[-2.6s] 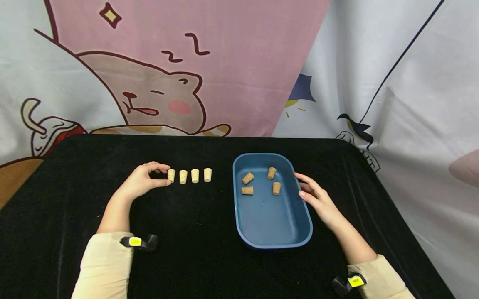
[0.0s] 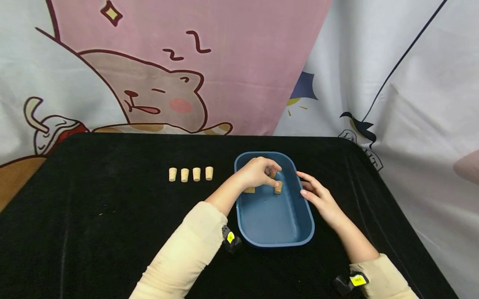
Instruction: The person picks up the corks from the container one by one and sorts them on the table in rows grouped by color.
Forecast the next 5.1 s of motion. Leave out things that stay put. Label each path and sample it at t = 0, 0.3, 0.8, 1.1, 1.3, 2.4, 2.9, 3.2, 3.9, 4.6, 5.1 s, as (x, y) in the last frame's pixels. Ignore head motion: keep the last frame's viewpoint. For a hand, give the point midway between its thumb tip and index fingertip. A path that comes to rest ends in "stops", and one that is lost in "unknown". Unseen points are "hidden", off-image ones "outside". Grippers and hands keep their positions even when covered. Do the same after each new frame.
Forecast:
brown cork: (278, 188) (278, 188) (279, 187) (278, 187) (278, 187) (274, 174) (251, 174) (232, 177) (213, 184) (210, 191) (208, 192)
left hand: (286, 178) (287, 183) (286, 187) (285, 187) (286, 187) (280, 175) (257, 176) (236, 178) (217, 185) (214, 193) (212, 193)

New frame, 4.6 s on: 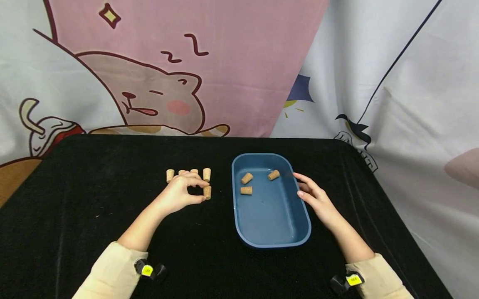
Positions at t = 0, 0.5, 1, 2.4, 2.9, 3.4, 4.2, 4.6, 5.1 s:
left hand: (212, 194) (210, 194) (211, 188) (281, 172) (279, 174) (282, 176) (281, 174) (281, 170) (280, 168)

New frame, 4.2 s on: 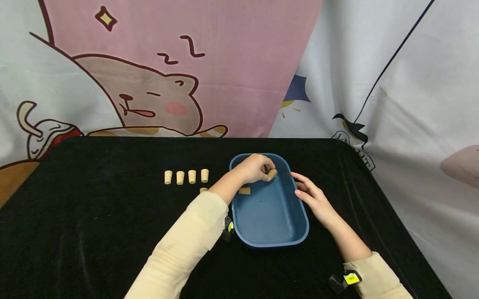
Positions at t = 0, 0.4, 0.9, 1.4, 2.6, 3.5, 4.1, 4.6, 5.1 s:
brown cork: (272, 174) (272, 169) (270, 167) (254, 166) (200, 182) (192, 192) stops
left hand: (279, 174) (278, 170) (277, 168) (261, 168) (206, 183) (196, 194) (196, 196) (196, 193) (210, 186)

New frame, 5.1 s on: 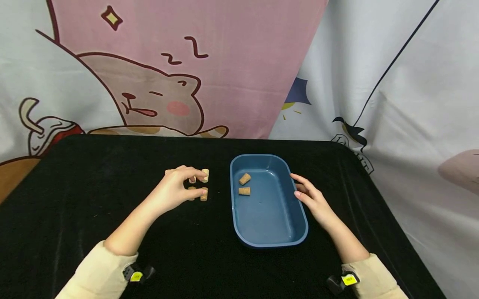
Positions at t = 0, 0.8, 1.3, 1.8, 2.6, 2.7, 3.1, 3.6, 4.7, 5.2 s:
brown cork: (244, 191) (244, 191) (244, 191) (244, 191) (244, 192) (245, 192) (247, 190) (256, 185) (215, 167) (194, 175)
left hand: (211, 185) (251, 178) (259, 184) (256, 187) (253, 192) (253, 192) (257, 190) (262, 185) (220, 167) (200, 173)

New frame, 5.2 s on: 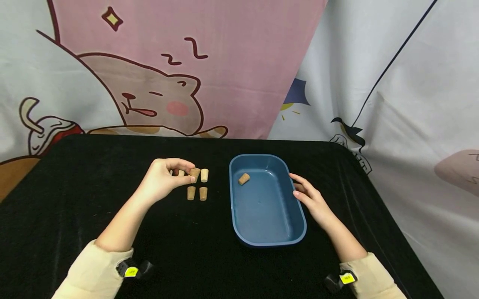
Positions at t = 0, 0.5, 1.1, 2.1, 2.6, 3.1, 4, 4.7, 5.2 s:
brown cork: (194, 174) (185, 184) (180, 192) stops
left hand: (200, 173) (189, 183) (184, 190) (184, 192) (181, 185) (203, 175) (244, 169) (250, 168) (254, 172)

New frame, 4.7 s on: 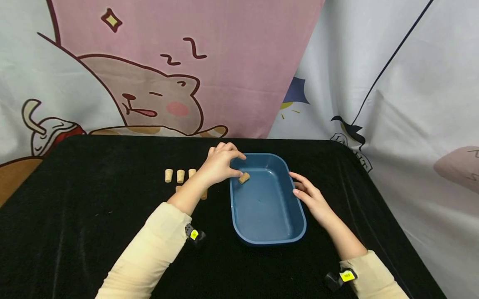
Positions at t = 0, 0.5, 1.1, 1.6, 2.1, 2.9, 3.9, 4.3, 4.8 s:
brown cork: (244, 178) (244, 178) (245, 178) (248, 177) (251, 173) (251, 163) (232, 169) (210, 173) (189, 179)
left hand: (250, 167) (254, 171) (253, 175) (254, 180) (257, 174) (258, 165) (238, 172) (216, 176) (193, 180)

